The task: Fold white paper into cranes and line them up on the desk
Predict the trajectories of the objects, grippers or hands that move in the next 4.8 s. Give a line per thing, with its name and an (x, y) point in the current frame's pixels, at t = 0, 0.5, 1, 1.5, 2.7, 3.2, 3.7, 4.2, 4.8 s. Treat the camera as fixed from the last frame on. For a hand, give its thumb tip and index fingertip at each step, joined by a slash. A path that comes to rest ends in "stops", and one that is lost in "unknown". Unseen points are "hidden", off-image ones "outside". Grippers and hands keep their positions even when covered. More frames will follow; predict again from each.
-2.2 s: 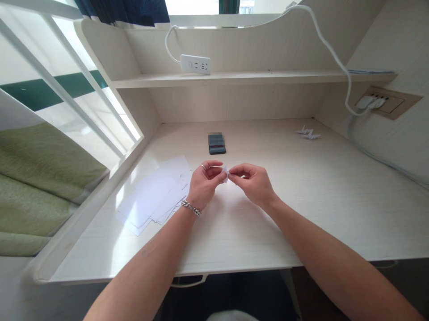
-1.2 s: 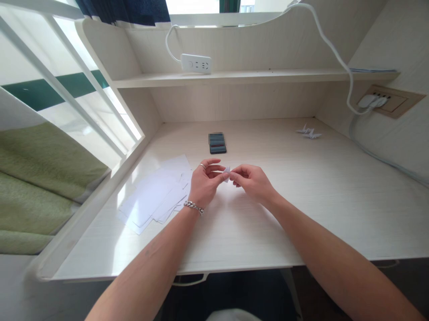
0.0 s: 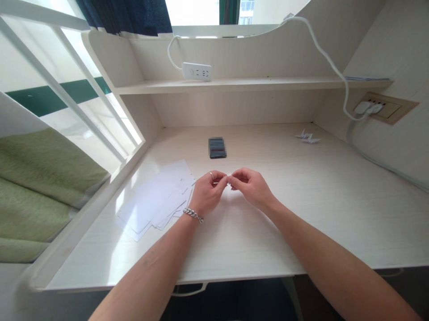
white paper crane: (228, 180) (232, 179) (228, 180) (231, 185) (232, 174) (232, 175) (232, 173) (232, 176) (233, 171)
left hand: (230, 177)/(229, 180) (230, 177)/(228, 179) (229, 178)/(222, 177) (231, 182)/(226, 184) (228, 172)/(227, 183) (226, 171)/(225, 181) (229, 171)/(223, 180) (232, 173)/(226, 182) (221, 167)/(217, 177)
right hand: (228, 178)/(230, 180) (233, 172)/(234, 177) (231, 176)/(233, 178) (233, 183)/(233, 189) (239, 170)/(238, 182) (242, 167)/(243, 183) (242, 165)/(243, 176) (237, 167)/(238, 180) (240, 166)/(245, 174)

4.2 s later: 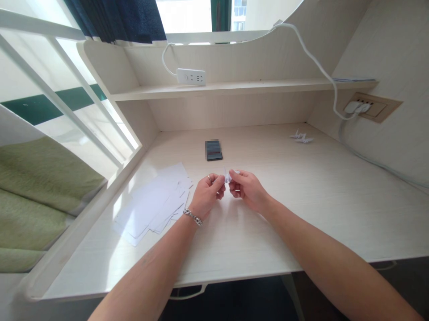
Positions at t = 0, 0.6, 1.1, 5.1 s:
white paper crane: (227, 177) (228, 173) (228, 173) (307, 143)
left hand: (227, 175)/(222, 184) (216, 170)/(213, 179) (223, 173)/(217, 182) unknown
right hand: (232, 169)/(233, 182) (235, 168)/(240, 176) (236, 167)/(239, 176) (311, 142)/(312, 143)

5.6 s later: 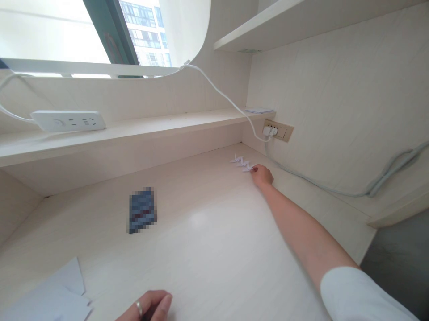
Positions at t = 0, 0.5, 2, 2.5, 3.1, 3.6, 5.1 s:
right hand: (252, 171)/(252, 169) (254, 180)/(253, 178) (177, 287)/(175, 285) (177, 287)/(176, 285) (177, 287)/(175, 285) (165, 295)/(167, 296) outside/(187, 311)

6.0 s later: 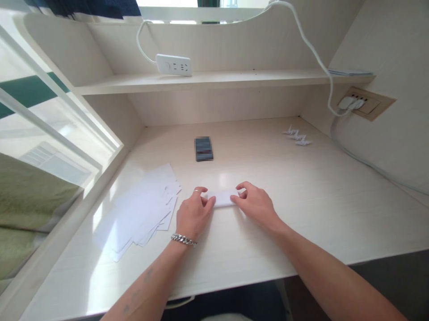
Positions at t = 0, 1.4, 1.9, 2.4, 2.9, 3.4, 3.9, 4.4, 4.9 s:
right hand: (235, 197)/(236, 191) (237, 195)/(240, 196) (236, 195)/(240, 197) (236, 195)/(239, 197) (236, 194)/(239, 197) (237, 194)/(240, 196) (237, 194)/(239, 196) (232, 207)/(225, 201) (218, 223)/(222, 201)

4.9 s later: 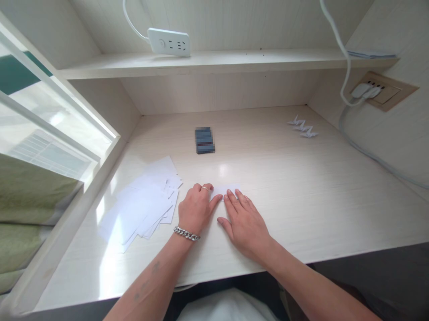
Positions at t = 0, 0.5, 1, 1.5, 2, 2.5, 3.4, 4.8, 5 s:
white paper sheet: (224, 193) (225, 194) (227, 194) (224, 195) (228, 191) (227, 187) (223, 194) (233, 205) (234, 203)
left hand: (218, 194)/(211, 190) (220, 213)/(225, 199) (225, 215)/(227, 203) (216, 206)/(212, 199) (223, 201)/(220, 187) (222, 189)/(215, 184) (221, 189)/(213, 193) (228, 198)/(221, 201) (228, 191)/(218, 200)
right hand: (221, 218)/(224, 196) (222, 218)/(222, 198) (239, 215)/(241, 197) (224, 223)/(225, 202) (229, 220)/(226, 204) (233, 184)/(237, 183) (229, 187)/(230, 187) (224, 190)/(225, 194) (224, 187)/(227, 190)

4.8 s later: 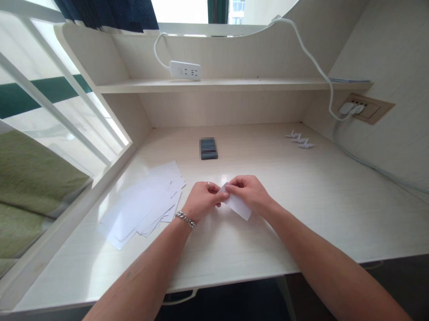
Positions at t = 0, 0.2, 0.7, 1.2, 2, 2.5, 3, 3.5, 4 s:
white paper sheet: (235, 202) (236, 200) (234, 191) (231, 197) (228, 203) (228, 204) (225, 197) (222, 187) (234, 191)
left hand: (230, 195)/(223, 198) (231, 188)/(221, 197) (230, 181)/(226, 192) (224, 190)/(223, 197) (221, 187)/(221, 191) (221, 185)/(220, 189) (218, 181)/(216, 185) (214, 178)/(212, 181) (211, 190)/(212, 194)
right hand: (227, 186)/(228, 192) (227, 183)/(229, 188) (232, 174)/(233, 179) (233, 178)/(234, 182) (228, 189)/(226, 194) (230, 187)/(227, 192) (233, 191)/(231, 195) (232, 180)/(233, 184) (240, 178)/(241, 183)

